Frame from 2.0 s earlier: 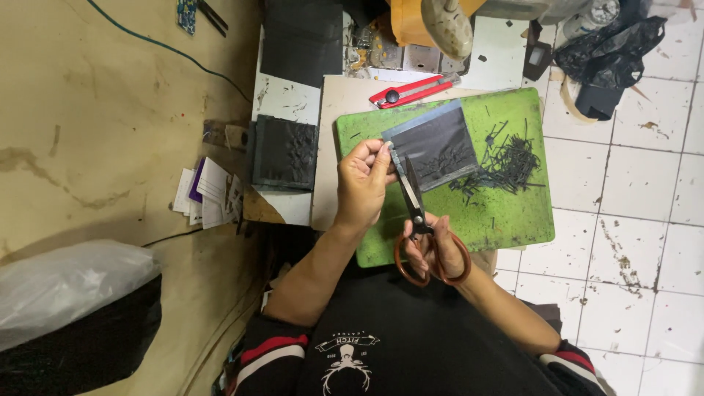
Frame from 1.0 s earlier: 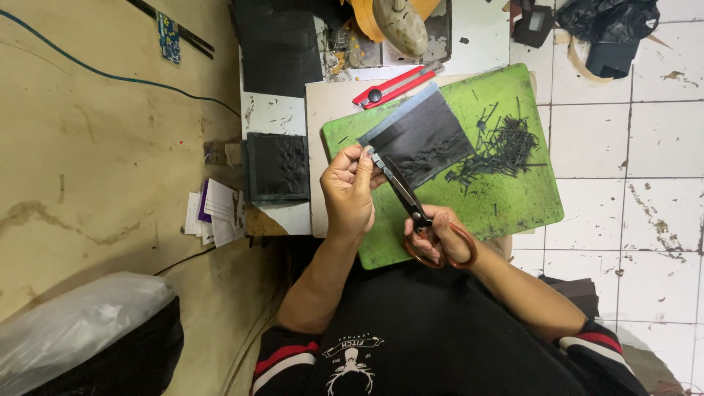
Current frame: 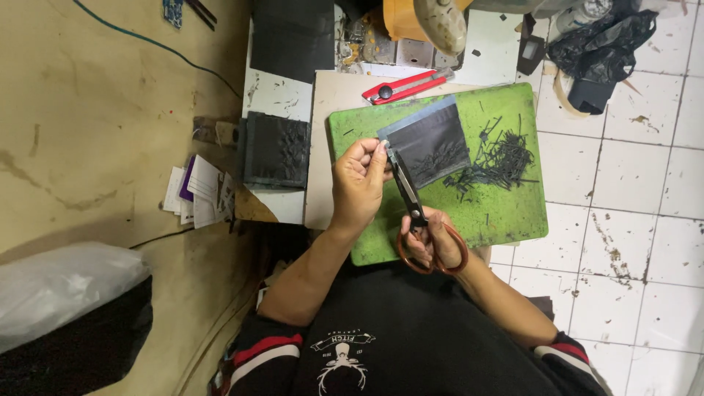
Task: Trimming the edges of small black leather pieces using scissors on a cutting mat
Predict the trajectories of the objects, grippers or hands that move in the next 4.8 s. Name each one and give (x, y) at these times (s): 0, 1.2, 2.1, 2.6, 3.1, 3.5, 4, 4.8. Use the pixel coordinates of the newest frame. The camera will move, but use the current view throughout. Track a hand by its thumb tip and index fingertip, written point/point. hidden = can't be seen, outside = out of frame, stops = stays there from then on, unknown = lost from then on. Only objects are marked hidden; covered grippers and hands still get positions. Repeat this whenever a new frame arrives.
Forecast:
large scissors with brown handles: (417, 218) (415, 213) (415, 210) (414, 209) (506, 168) (512, 157) (515, 157) (514, 177)
black leather piece with grey border: (427, 143) (437, 147) (438, 149) (433, 152) (437, 164) (460, 172) (462, 168) (459, 192)
left hand: (380, 146)/(387, 147) (386, 148)/(393, 149) (384, 148)/(395, 152) (391, 148)/(397, 152) (390, 152)/(397, 155) (385, 168)/(388, 167) (391, 195)/(394, 195) (419, 175)/(419, 181)
right hand: (438, 211)/(402, 229) (429, 209)/(401, 227) (428, 206)/(399, 224) (425, 207)/(402, 227) (479, 168)/(483, 164) (490, 164)/(501, 152) (492, 164)/(502, 157) (486, 184)/(501, 170)

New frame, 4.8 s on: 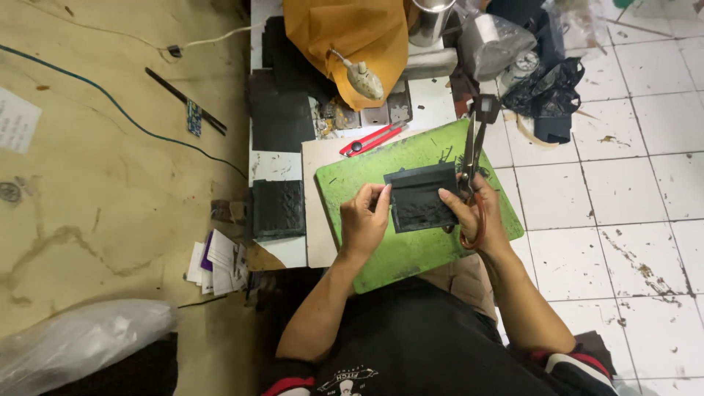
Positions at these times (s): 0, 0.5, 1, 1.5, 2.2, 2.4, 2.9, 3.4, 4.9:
large scissors with brown handles: (466, 179) (454, 215) (461, 197) (487, 167) (472, 158) (462, 155) (435, 155) (475, 164) (436, 181)
black leather piece with grey border: (424, 198) (408, 219) (416, 207) (438, 180) (429, 176) (420, 176) (280, 194) (275, 199) (275, 199)
left hand: (386, 189)/(388, 195) (371, 213)/(371, 217) (382, 199)/(382, 205) (413, 188)/(412, 188) (385, 181)/(389, 170) (379, 175)/(384, 170) (271, 219)/(269, 226) (322, 222)/(301, 208) (302, 127)/(265, 114)
right hand: (446, 190)/(455, 178) (427, 218)/(438, 208) (437, 203)/(450, 191) (466, 172)/(476, 163) (453, 166)/(463, 159) (443, 165)/(451, 157) (416, 169)/(419, 164) (450, 173)/(457, 166) (416, 190)/(419, 184)

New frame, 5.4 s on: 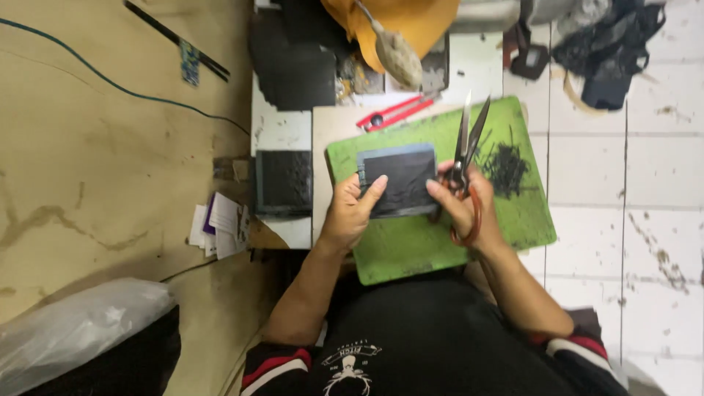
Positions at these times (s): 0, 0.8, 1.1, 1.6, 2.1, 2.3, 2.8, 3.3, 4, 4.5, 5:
large scissors with brown handles: (461, 174) (470, 160) (455, 170) (414, 191) (408, 195) (413, 188) (413, 188) (423, 177) stops
black leather piece with grey border: (398, 181) (413, 177) (401, 175) (403, 166) (406, 167) stops
left hand: (384, 173)/(390, 173) (376, 203)/(377, 192) (379, 202)/(378, 189) (389, 206)/(389, 190) (389, 200)/(390, 192) (390, 198)/(391, 190) (389, 192)/(392, 189) (388, 192)/(393, 189) (392, 190)/(397, 180) stops
right hand: (431, 185)/(441, 169) (443, 173)/(456, 160) (425, 170)/(441, 159) (391, 192)/(401, 185) (397, 198)/(399, 189) (397, 198)/(400, 185) (400, 196)/(403, 183) (406, 192)/(410, 177) (402, 191)/(413, 173) (398, 184)/(407, 176) (403, 185)/(409, 174)

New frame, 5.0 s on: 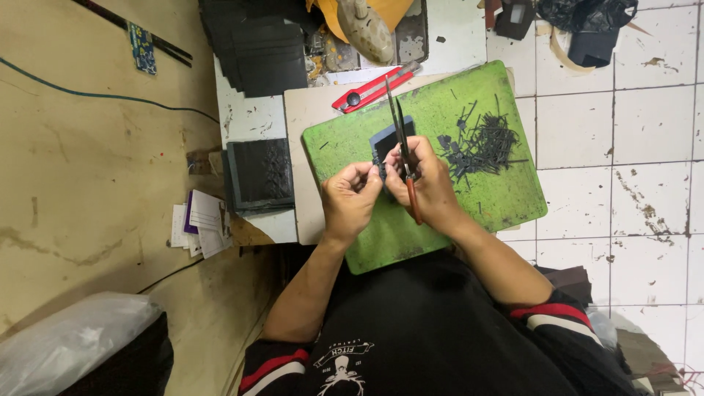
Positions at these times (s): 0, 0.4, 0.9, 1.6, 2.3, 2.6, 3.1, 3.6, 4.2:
large scissors with brown handles: (406, 157) (408, 153) (396, 167) (405, 158) (398, 163) (404, 154) (404, 152) (412, 228) (403, 222)
black leather piece with grey border: (391, 144) (392, 144) (389, 144) (393, 148) (390, 145) (388, 148) (390, 147) (393, 135) (411, 140)
left hand: (371, 173)/(378, 164) (373, 174)/(382, 162) (371, 168)/(377, 164) (372, 173)/(379, 161) (371, 169)/(374, 162) (369, 166)/(374, 160) (373, 161)/(377, 155) (342, 143)/(347, 141) (354, 151)/(359, 149)
right hand: (387, 167)/(392, 155) (380, 166)/(397, 150) (382, 166)/(388, 158) (379, 166)/(393, 151) (381, 166)/(388, 156) (383, 162)/(392, 150) (385, 160)/(392, 147) (434, 223)/(397, 241) (419, 216)/(386, 234)

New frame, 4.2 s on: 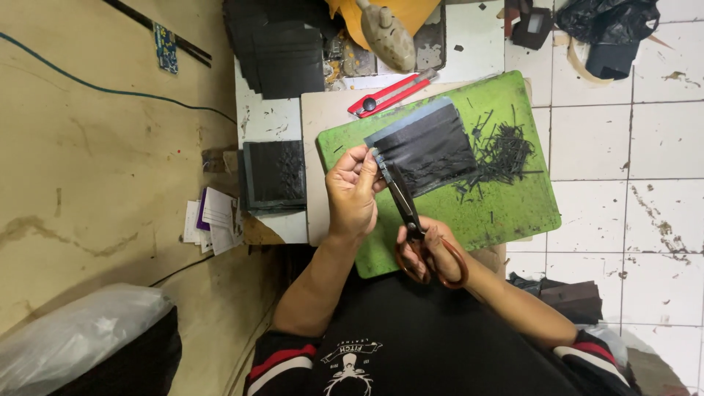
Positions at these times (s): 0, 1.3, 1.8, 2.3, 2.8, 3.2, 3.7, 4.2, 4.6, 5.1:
large scissors with brown handles: (414, 229) (413, 221) (413, 219) (413, 216) (411, 217) (415, 220) (414, 213) (416, 210) (427, 210) (443, 200)
left hand: (368, 156)/(373, 154) (374, 157)/(381, 155) (375, 159)/(382, 158) (375, 157)/(383, 157) (377, 157)/(386, 156) (375, 156)/(384, 155) (376, 158)/(385, 160) (388, 150)/(396, 154) (389, 148)/(398, 150) (391, 154)/(398, 154)
right hand: (430, 223)/(397, 240) (423, 220)/(399, 237) (428, 213)/(397, 233) (426, 210)/(398, 230) (423, 213)/(399, 232) (428, 214)/(400, 234) (427, 208)/(400, 229) (425, 207)/(404, 228) (438, 208)/(415, 226) (457, 194)/(430, 216)

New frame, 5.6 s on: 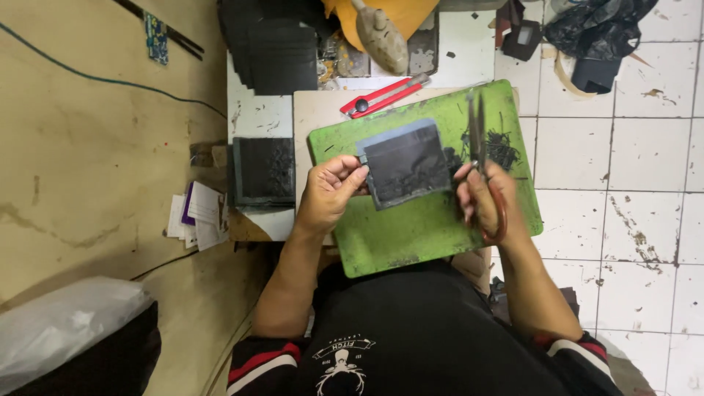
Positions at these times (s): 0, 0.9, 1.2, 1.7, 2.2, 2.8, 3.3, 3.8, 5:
large scissors with brown handles: (481, 171) (481, 193) (473, 203) (488, 181) (425, 176) (432, 188) (435, 186) (435, 186) (441, 195)
black leather piece with grey border: (404, 165) (436, 225) (432, 241) (436, 217) (263, 181) (274, 180) stops
stack of black leather pieces: (277, 58) (277, 58) (277, 58) (277, 58) (277, 58) (277, 58) (277, 58) (270, 49) (327, 156)
left hand: (365, 170)/(368, 165) (455, 150)/(461, 131) (469, 139)/(466, 123) (415, 153)/(423, 167) (257, 176)/(251, 169) (312, 56)/(257, 31) (299, 40)/(216, 17) (292, 47)/(230, 28) (342, 191)/(340, 167)
right hand: (474, 170)/(459, 176) (456, 215)/(465, 199) (451, 226)/(456, 207) (459, 203)/(465, 183) (404, 188)/(406, 176) (413, 204)/(415, 194) (414, 201)/(418, 192) (415, 202)/(419, 194) (423, 207)/(422, 196)

